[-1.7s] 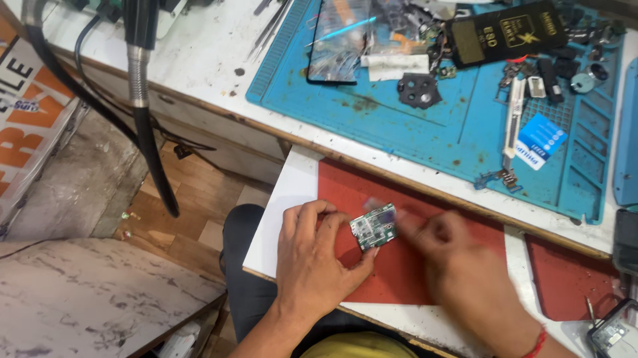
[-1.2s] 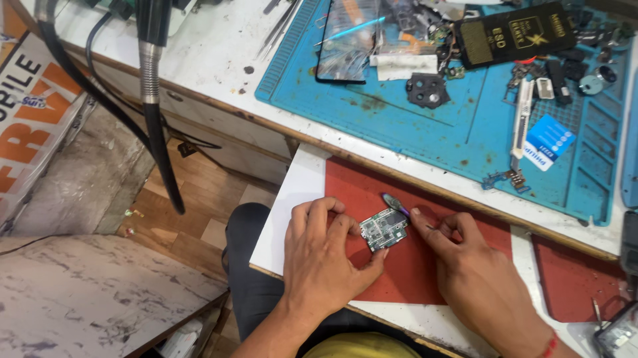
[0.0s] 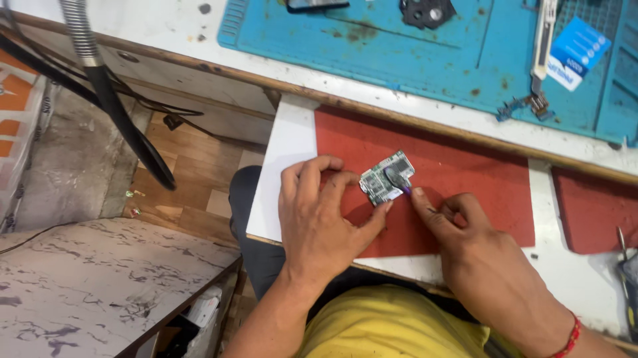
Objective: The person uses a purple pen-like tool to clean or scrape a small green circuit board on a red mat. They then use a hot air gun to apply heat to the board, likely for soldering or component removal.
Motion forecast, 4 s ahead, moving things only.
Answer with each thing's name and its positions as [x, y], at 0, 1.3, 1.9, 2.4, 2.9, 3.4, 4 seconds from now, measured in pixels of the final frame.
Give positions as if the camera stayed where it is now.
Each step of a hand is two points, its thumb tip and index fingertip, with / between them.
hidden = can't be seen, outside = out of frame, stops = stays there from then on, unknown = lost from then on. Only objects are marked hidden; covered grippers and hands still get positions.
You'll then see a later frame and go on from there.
purple-handled cleaning brush: [408, 190] [388, 196] [386, 199] [395, 199] [398, 169] [396, 185] [402, 171]
left hand: [385, 205]/[355, 181] [383, 210]/[358, 176] [384, 209]/[357, 169] [387, 211]/[357, 167] [381, 205]/[354, 168] [382, 208]/[352, 178] [389, 208]/[359, 180]
right hand: [455, 246]/[418, 188] [449, 232]/[400, 183] [450, 235]/[399, 184] [456, 237]/[403, 192] [451, 212]/[409, 163] [454, 235]/[405, 178] [462, 227]/[420, 170]

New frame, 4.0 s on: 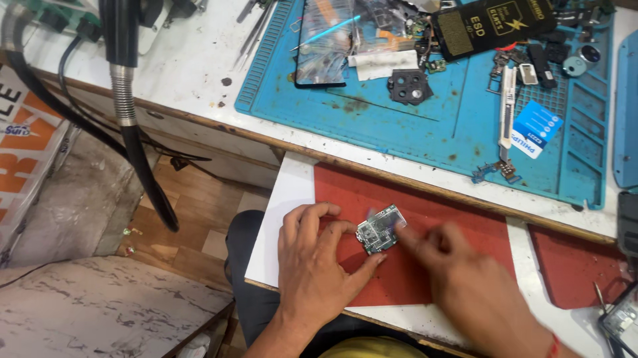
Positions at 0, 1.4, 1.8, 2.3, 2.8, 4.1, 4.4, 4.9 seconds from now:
purple-handled cleaning brush: [391, 223] [393, 229] [398, 220] [374, 241] [390, 237] [395, 233] [397, 231] [403, 225]
right hand: [447, 278]/[407, 222] [444, 281]/[407, 231] [443, 271]/[410, 219] [432, 288]/[385, 236] [436, 284]/[393, 233] [443, 282]/[406, 231] [446, 271]/[412, 223] [448, 286]/[410, 233]

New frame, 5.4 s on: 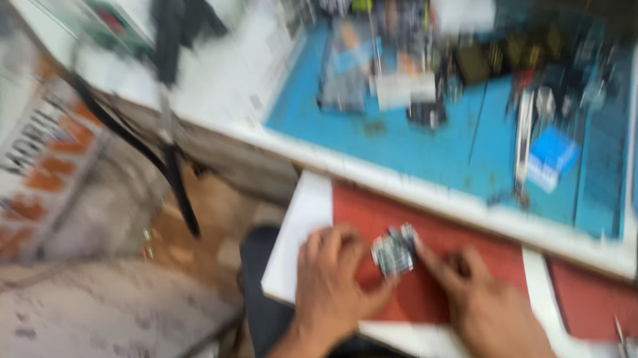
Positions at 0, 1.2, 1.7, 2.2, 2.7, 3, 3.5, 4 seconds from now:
purple-handled cleaning brush: [412, 242] [401, 248] [392, 259] [398, 252] [409, 240] [391, 244] [394, 263] [395, 261]
left hand: [386, 280]/[364, 257] [373, 249]/[368, 244] [389, 278]/[366, 248] [387, 276]/[364, 249] [389, 272]/[364, 243] [390, 273]/[366, 236] [387, 274]/[368, 240] [387, 275]/[370, 242]
right hand: [440, 281]/[404, 233] [435, 257]/[410, 233] [446, 285]/[408, 244] [449, 290]/[409, 241] [452, 298]/[412, 245] [446, 297]/[405, 248] [449, 297]/[408, 248] [447, 294]/[411, 249]

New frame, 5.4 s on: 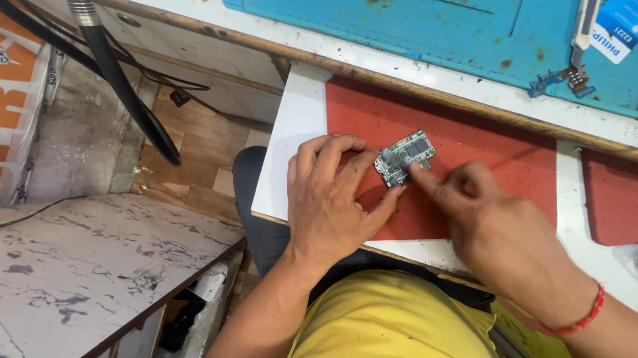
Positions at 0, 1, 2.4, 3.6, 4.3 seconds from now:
purple-handled cleaning brush: [407, 165] [420, 168] [405, 171] [414, 164] [431, 165]
right hand: [460, 209]/[425, 158] [476, 220]/[427, 167] [470, 206]/[423, 157] [478, 204]/[429, 153] [490, 206]/[443, 148]

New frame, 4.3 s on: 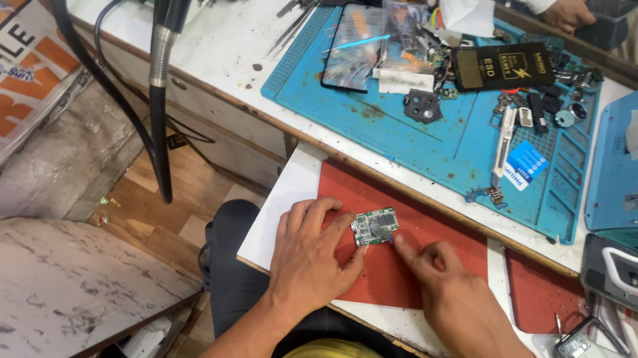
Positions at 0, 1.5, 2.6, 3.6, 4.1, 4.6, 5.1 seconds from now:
purple-handled cleaning brush: [391, 240] [394, 236] [351, 222] [345, 244] [333, 233] [325, 243] [310, 230]
small green circuit board: [375, 227] [373, 236] [370, 223] [360, 219] [351, 220] [346, 220] [345, 222]
left hand: [361, 250]/[348, 216] [362, 263]/[343, 230] [354, 237]/[365, 236] [317, 276]/[330, 241] [318, 270]/[322, 248] [305, 271]/[311, 250] [300, 272]/[306, 252]
right hand: [432, 280]/[401, 228] [426, 289]/[397, 233] [367, 265]/[374, 244] [376, 242]/[380, 207] [363, 236]/[363, 205] [358, 236]/[358, 205] [361, 235]/[353, 207]

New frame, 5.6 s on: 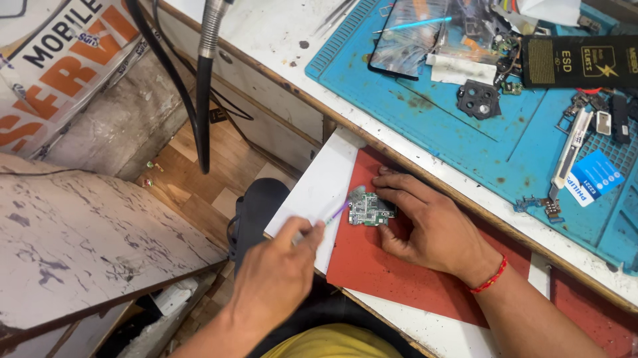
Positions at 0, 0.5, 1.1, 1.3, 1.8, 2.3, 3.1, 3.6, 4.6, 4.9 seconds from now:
purple-handled cleaning brush: [334, 215] [333, 217] [349, 235] [356, 240] [368, 247] [362, 245] [364, 230] [385, 244] [380, 234] [360, 233]
small green circuit board: [371, 209] [369, 209] [369, 208] [376, 212] [381, 217] [392, 231] [396, 231] [392, 230] stops
left hand: [319, 261]/[330, 238] [312, 256]/[323, 232] [318, 262]/[329, 238] [323, 266]/[335, 241] [334, 266]/[344, 250] [331, 268]/[345, 249] [343, 266]/[350, 252] [345, 281]/[360, 253] [351, 264]/[364, 240] [336, 263]/[348, 244]
right hand: [383, 229]/[375, 190] [382, 227]/[375, 190] [384, 230]/[378, 191] [391, 235]/[391, 198] [405, 240]/[409, 209] [412, 246]/[415, 213] [418, 246]/[417, 216] stops

